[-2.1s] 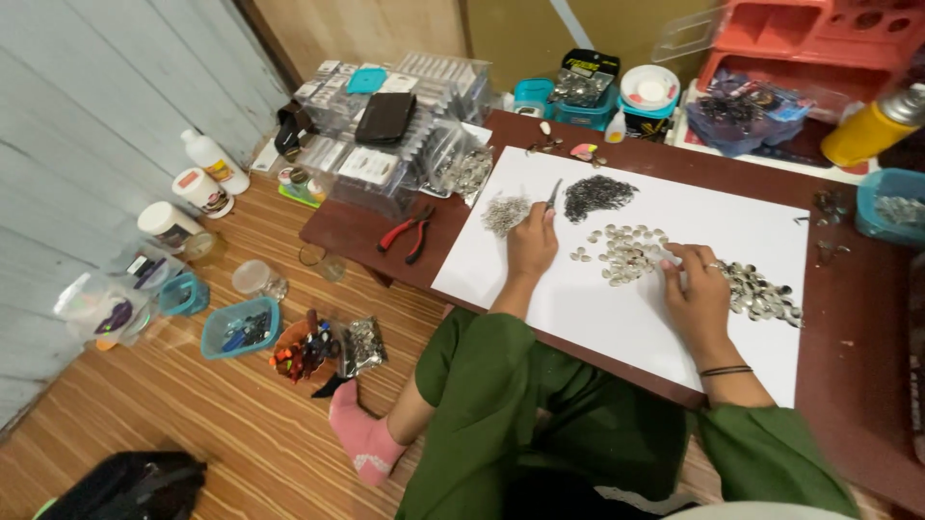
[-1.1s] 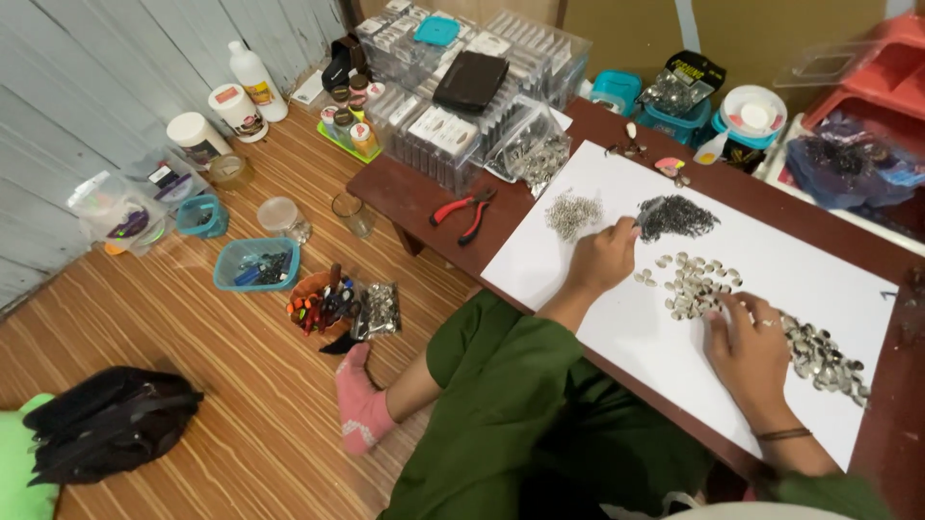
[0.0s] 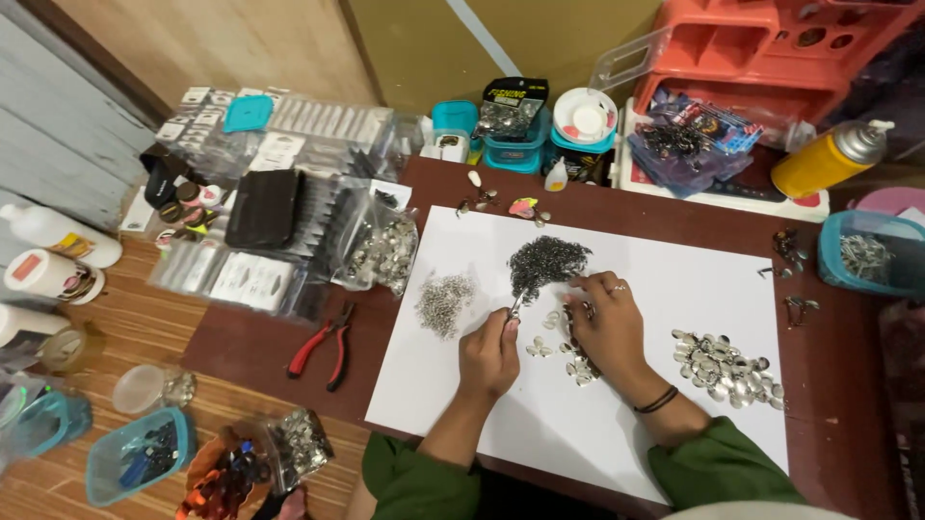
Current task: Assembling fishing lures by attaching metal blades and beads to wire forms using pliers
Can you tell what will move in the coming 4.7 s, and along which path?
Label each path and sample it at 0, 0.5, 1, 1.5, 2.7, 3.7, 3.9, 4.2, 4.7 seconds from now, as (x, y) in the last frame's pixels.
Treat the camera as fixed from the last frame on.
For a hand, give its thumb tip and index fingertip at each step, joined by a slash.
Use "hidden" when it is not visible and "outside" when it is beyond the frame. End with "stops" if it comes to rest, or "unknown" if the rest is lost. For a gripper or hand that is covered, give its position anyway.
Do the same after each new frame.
left hand: (514, 322)/(520, 314) (515, 321)/(522, 318) (522, 322)/(529, 321) (519, 323)/(528, 322) (519, 332)/(522, 328) (506, 323)/(508, 322) (512, 325)/(514, 319) (519, 331)/(519, 323) (524, 335)/(530, 331)
right hand: (567, 300)/(570, 288) (576, 280)/(581, 271) (568, 282)/(573, 282) (571, 283)/(573, 284) (592, 281)/(592, 271) (575, 287)/(574, 276) (575, 288)/(571, 278) (585, 289)/(578, 287) (582, 280)/(578, 282)

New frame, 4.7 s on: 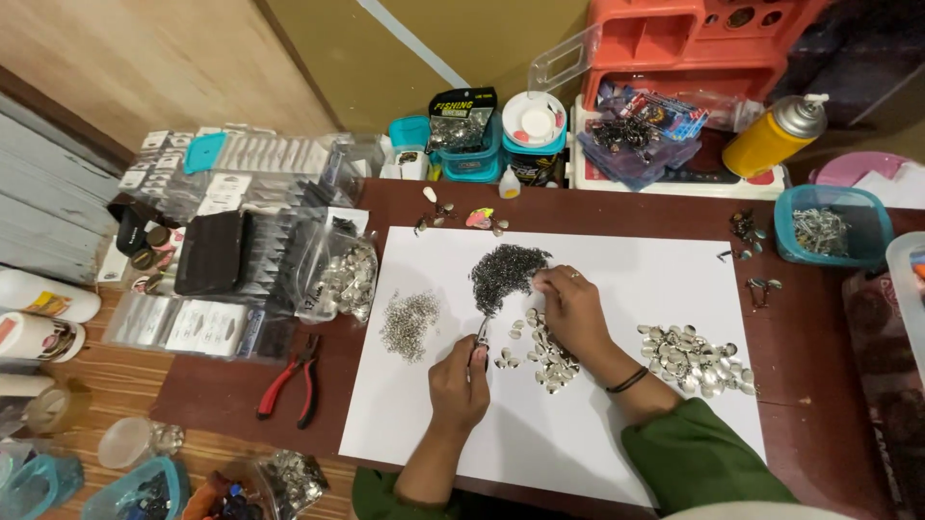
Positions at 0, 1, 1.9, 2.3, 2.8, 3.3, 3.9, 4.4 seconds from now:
black-handled pliers: (480, 339) (493, 340) (495, 348) stops
left hand: (479, 348)/(487, 342) (491, 352)/(495, 346) (494, 354)/(506, 361) (500, 361)/(511, 367) (495, 353)/(499, 344) (494, 353)/(495, 347) (496, 362)/(508, 359) (498, 361)/(506, 363)
right hand: (537, 283)/(534, 286) (517, 320)/(522, 287) (516, 323)/(529, 274) (516, 325)/(528, 269) (521, 325)/(530, 262) (523, 327)/(528, 262) (520, 321)/(526, 255) (519, 323)/(522, 254)

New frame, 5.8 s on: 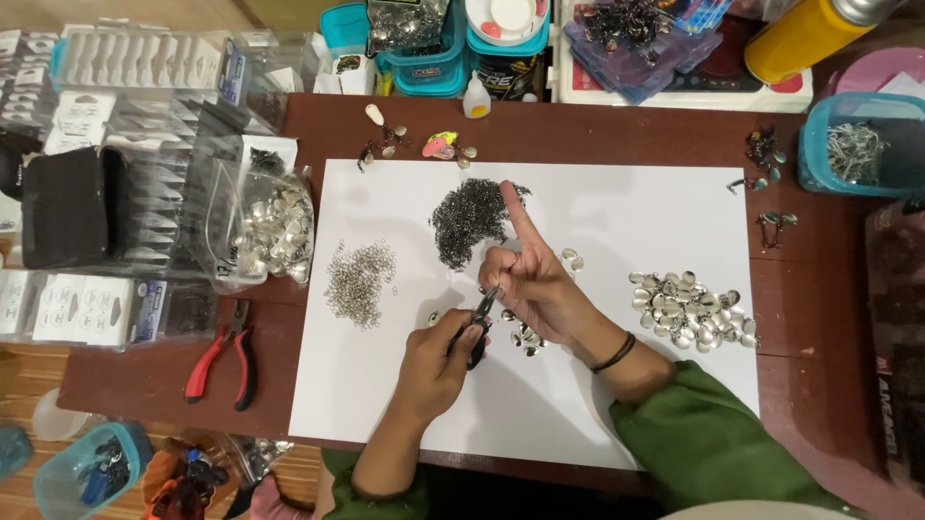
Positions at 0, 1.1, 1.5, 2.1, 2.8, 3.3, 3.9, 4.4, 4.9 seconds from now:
black-handled pliers: (478, 316) (463, 310) (462, 311) (466, 308) (450, 299) (419, 300) stops
small silver lure blade: hidden (481, 287) (479, 288) (481, 285) (455, 304) (436, 317) stops
left hand: (475, 327)/(489, 335) (462, 319)/(463, 310) (460, 320)/(464, 309) (462, 324)/(469, 303) (447, 314)/(447, 285) (419, 311)/(416, 286) (408, 305)/(403, 285) (408, 314)/(401, 295) (410, 316)/(406, 295)
right hand: (496, 280)/(507, 185) (490, 278)/(510, 187) (486, 277)/(511, 185) (490, 275)/(522, 185) (499, 255)/(517, 178) (494, 252)/(489, 242) (491, 265)/(489, 264) (488, 282)/(481, 271) (486, 281)/(476, 275)

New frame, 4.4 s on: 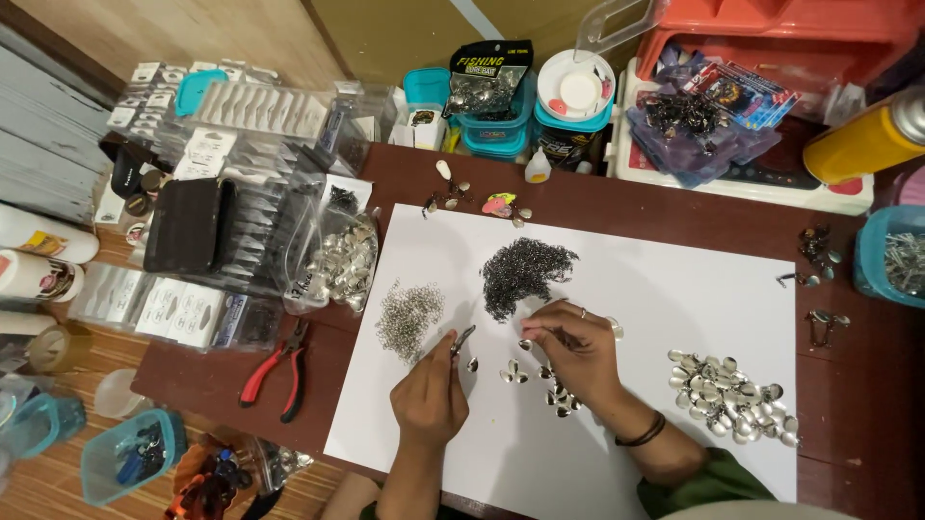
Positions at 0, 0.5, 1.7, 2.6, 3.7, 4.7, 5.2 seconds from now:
black-handled pliers: (455, 348) (458, 348) (393, 398) (389, 395) (367, 367) (345, 376) (351, 371)
left hand: (450, 353)/(446, 336) (451, 355)/(450, 335) (404, 402)/(410, 396) (414, 404)/(413, 388) (386, 365)/(392, 367) (362, 376)/(369, 369) (367, 373)/(375, 365)
right hand: (526, 333)/(522, 323) (525, 333)/(517, 326) (525, 321)/(515, 313) (459, 389)/(454, 382) (452, 354)/(446, 348) (438, 325)/(429, 321) (436, 337)/(424, 331)

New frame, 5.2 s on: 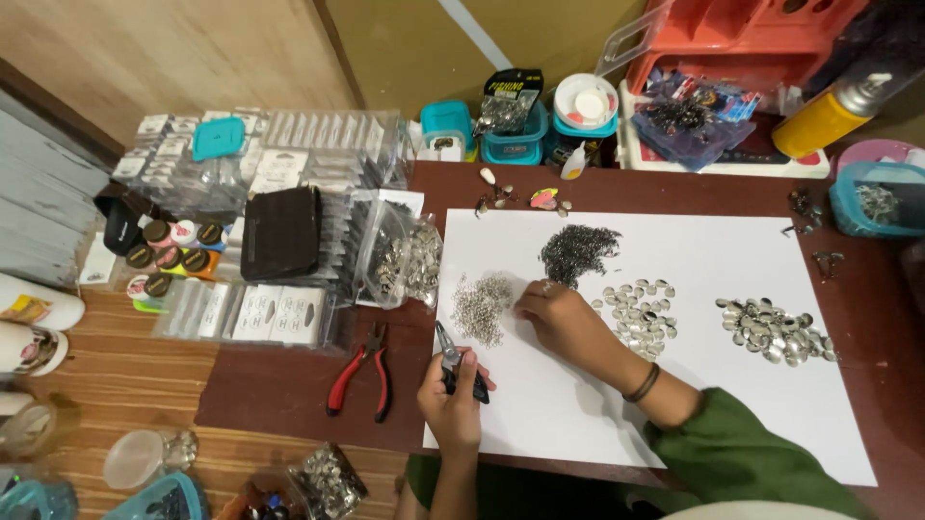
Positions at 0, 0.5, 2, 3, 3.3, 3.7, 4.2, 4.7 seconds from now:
black-handled pliers: (452, 360) (475, 340) (478, 340) (473, 357) stops
left hand: (470, 359)/(472, 353) (494, 342)/(497, 342) (496, 343)/(501, 343) (490, 357)/(491, 352) stops
right hand: (528, 317)/(516, 314) (598, 336)/(592, 337) (566, 324)/(560, 322) (539, 319)/(529, 309) (537, 330)/(521, 321) (535, 330)/(519, 322) (535, 319)/(526, 313) (536, 327)/(523, 320)

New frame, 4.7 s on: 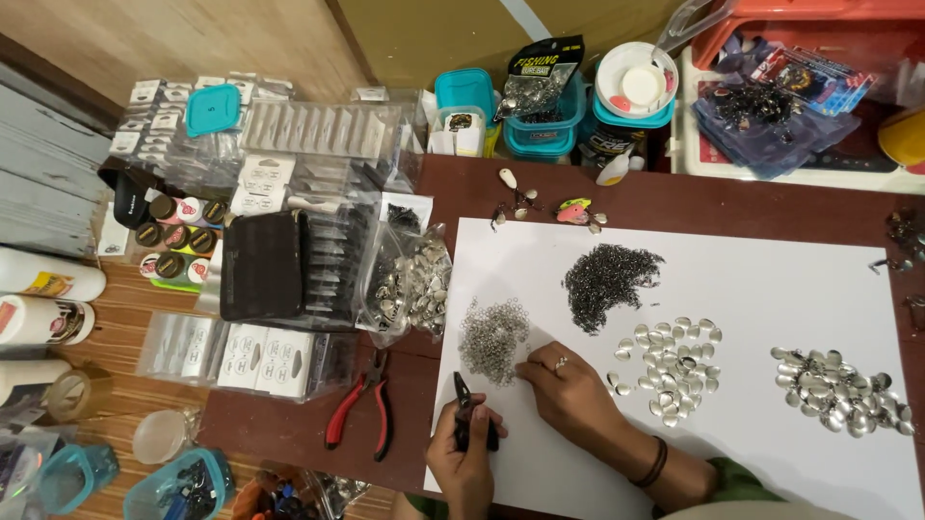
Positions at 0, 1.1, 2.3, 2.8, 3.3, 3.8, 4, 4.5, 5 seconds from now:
right hand: (533, 378)/(519, 369) (525, 391)/(511, 383) (527, 372)/(513, 361) (536, 383)/(519, 368) (536, 394)/(528, 375) (545, 392)/(539, 375) (546, 392)/(538, 371) (544, 388)/(535, 365) (544, 382)/(533, 369)

